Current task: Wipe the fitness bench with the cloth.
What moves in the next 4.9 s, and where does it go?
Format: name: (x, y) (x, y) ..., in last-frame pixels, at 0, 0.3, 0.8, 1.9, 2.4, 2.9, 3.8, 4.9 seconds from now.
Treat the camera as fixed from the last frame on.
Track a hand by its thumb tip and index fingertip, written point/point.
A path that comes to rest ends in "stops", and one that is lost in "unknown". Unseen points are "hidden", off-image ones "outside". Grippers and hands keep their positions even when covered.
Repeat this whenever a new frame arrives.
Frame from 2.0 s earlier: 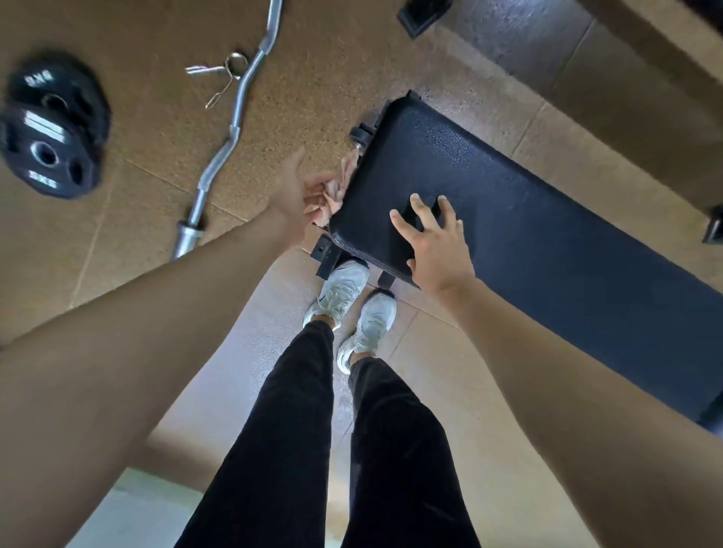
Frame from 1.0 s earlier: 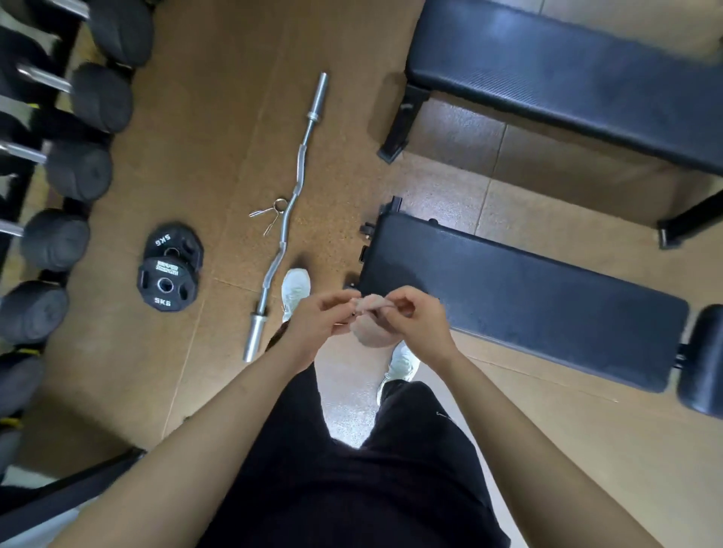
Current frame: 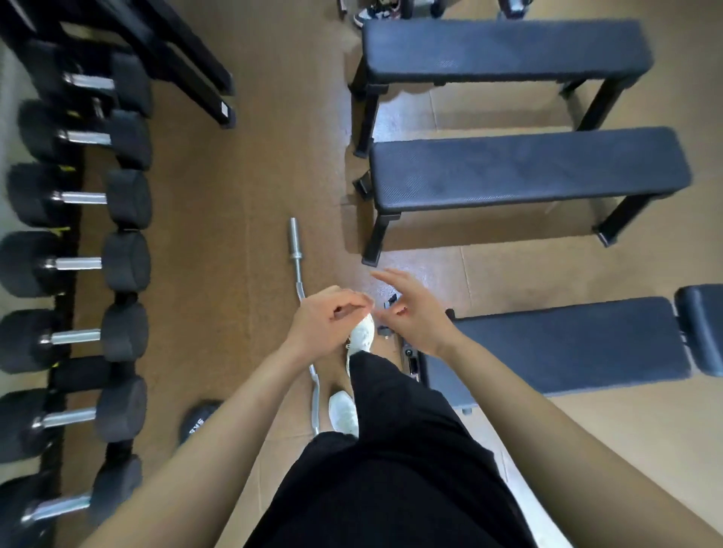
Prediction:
pink striped cloth: (372, 313) (387, 224) (414, 168) (403, 182) (401, 180) (404, 150) (449, 149) (486, 152)
left hand: (367, 309)/(372, 304) (380, 228)/(376, 230) (388, 160)/(388, 160) (384, 194)/(391, 184) (401, 200)/(415, 189) (416, 162)/(421, 146) (455, 160)/(461, 148) (495, 161)/(495, 147)
right hand: (373, 309)/(370, 277) (387, 233)/(392, 231) (435, 168)/(443, 167) (415, 207)/(418, 202) (437, 194)/(457, 184) (445, 195)/(469, 190) (492, 194)/(508, 192) (505, 195)/(524, 189)

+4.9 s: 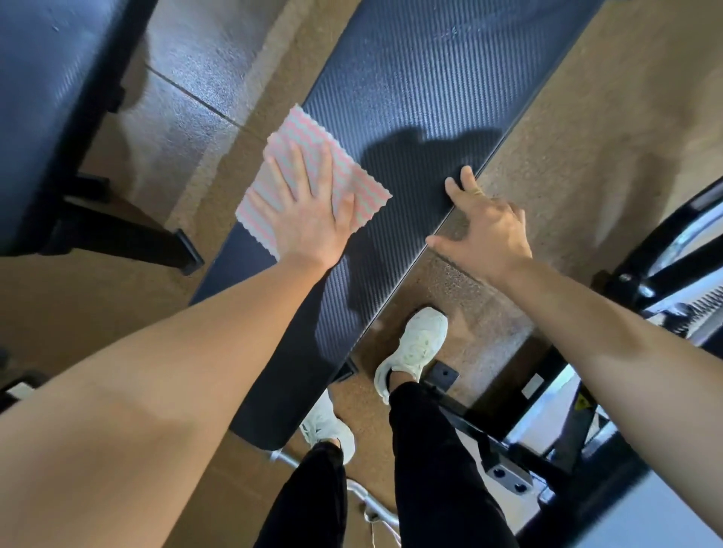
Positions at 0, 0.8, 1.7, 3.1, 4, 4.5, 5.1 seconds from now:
pink striped cloth: (311, 183) (356, 113) (396, 26) outside outside outside outside
left hand: (345, 186)/(315, 149) (391, 125)/(367, 74) (429, 40)/outside outside outside outside outside
right hand: (429, 235)/(450, 176) (478, 153)/(511, 87) (563, 42)/outside outside outside outside outside

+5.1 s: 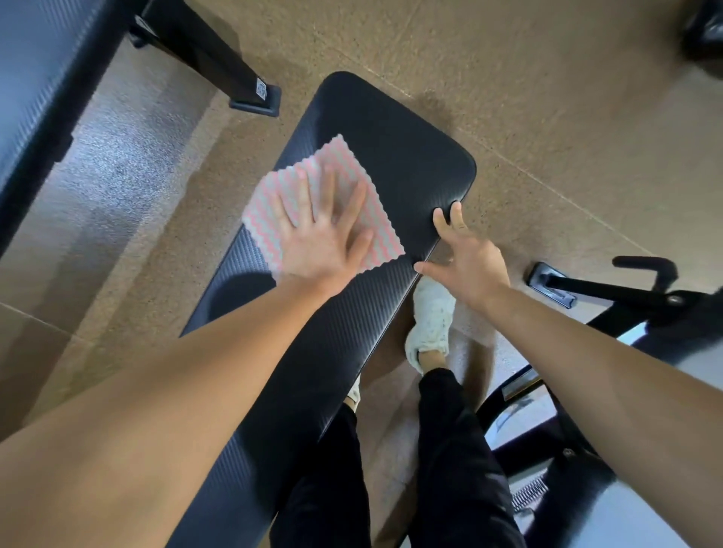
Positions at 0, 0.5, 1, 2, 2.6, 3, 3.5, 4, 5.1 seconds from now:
pink striped cloth: (322, 209) (369, 211) (354, 130) (423, 181) (498, 160) (466, 135) (409, 100) (306, 96) (224, 219)
left hand: (365, 227)/(354, 180) (412, 234)/(416, 189) (391, 129)/(373, 83) (403, 248)/(362, 206) (401, 265)/(363, 200) (403, 268)/(362, 200) (388, 259)/(355, 212) (336, 267)/(275, 236) (226, 288)/(200, 266)
right hand: (419, 263)/(433, 211) (459, 198)/(473, 160) (456, 201)/(470, 167) (408, 221)/(415, 153) (510, 139)/(501, 137) (463, 131)/(456, 151) (413, 103)/(414, 95) (315, 90)/(309, 104) (275, 255)/(211, 242)

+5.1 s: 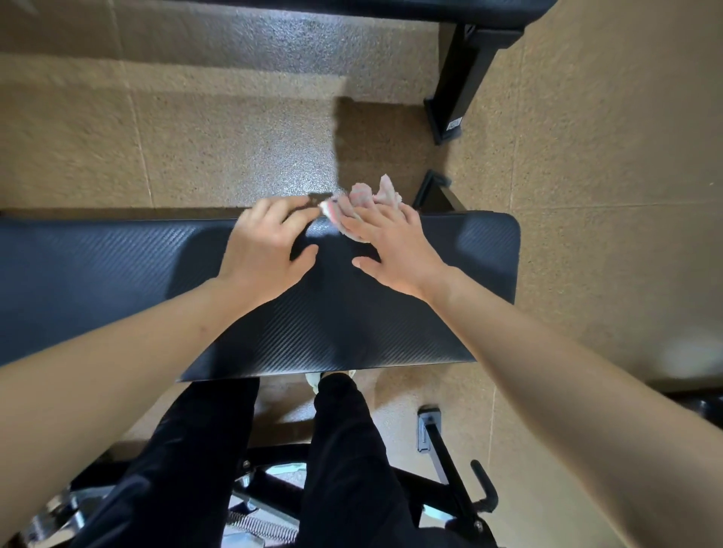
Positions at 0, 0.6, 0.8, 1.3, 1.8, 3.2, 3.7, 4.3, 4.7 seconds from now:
pink striped cloth: (361, 206) (368, 220) (322, 217) (193, 221) (123, 230) outside outside outside outside
left hand: (311, 247)/(313, 211) (351, 230)/(361, 214) (307, 226)/(307, 217) (168, 224)/(163, 226) (108, 251)/(82, 207) outside outside outside outside
right hand: (356, 261)/(338, 207) (380, 253)/(384, 215) (336, 250)/(348, 217) (268, 288)/(295, 231) (266, 281)/(295, 226) (47, 319)/(94, 269) outside outside outside

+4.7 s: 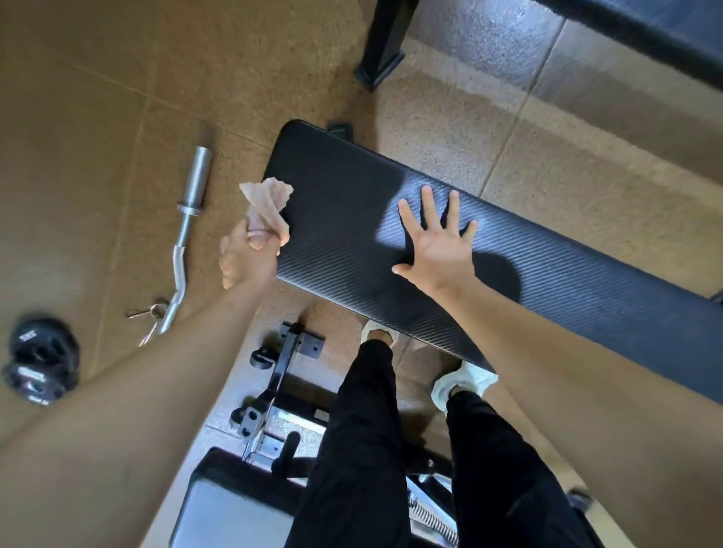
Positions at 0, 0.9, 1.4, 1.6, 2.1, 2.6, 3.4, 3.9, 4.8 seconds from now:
pink striped cloth: (265, 209) (309, 293) (395, 327) (424, 343) (436, 341) (435, 346) (522, 385) (606, 425) outside
left hand: (275, 234)/(251, 217) (322, 296)/(340, 301) (404, 328)/(412, 335) (435, 349)/(437, 348) (427, 330)/(448, 354) (407, 327)/(407, 310) (440, 365)/(427, 316) (568, 431)/(594, 385) (705, 469)/(702, 424)
right hand: (394, 267)/(407, 200) (426, 276)/(422, 237) (535, 353)/(549, 310) (547, 351)/(550, 324) (455, 356)/(431, 354) (467, 359)/(449, 350) (570, 409)/(539, 389) (660, 455)/(620, 429) outside

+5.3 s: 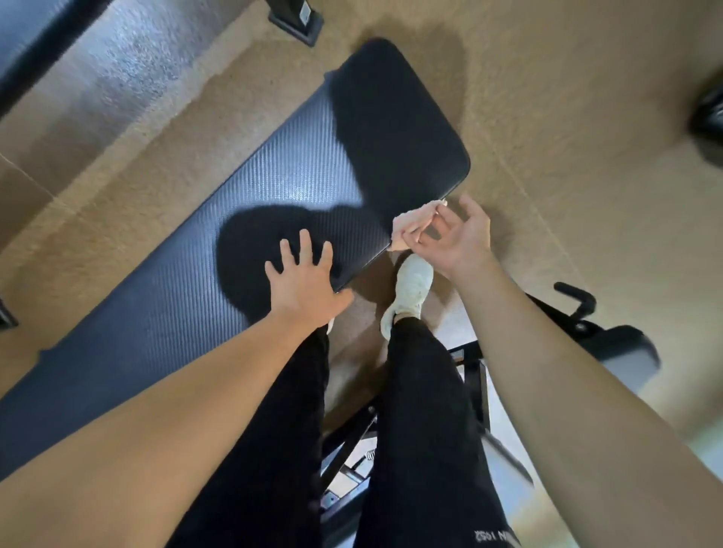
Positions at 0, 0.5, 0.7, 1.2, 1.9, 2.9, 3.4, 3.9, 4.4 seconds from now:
pink striped cloth: (415, 223) (462, 155) (453, 128) (376, 37) outside hidden hidden hidden outside
left hand: (350, 287)/(326, 238) (349, 281)/(326, 239) (348, 276)/(326, 237) (361, 232)/(334, 207) outside unknown
right hand: (458, 195)/(432, 202) (466, 123)/(451, 137) (438, 79)/(429, 105) (403, 25)/(396, 38) outside unknown

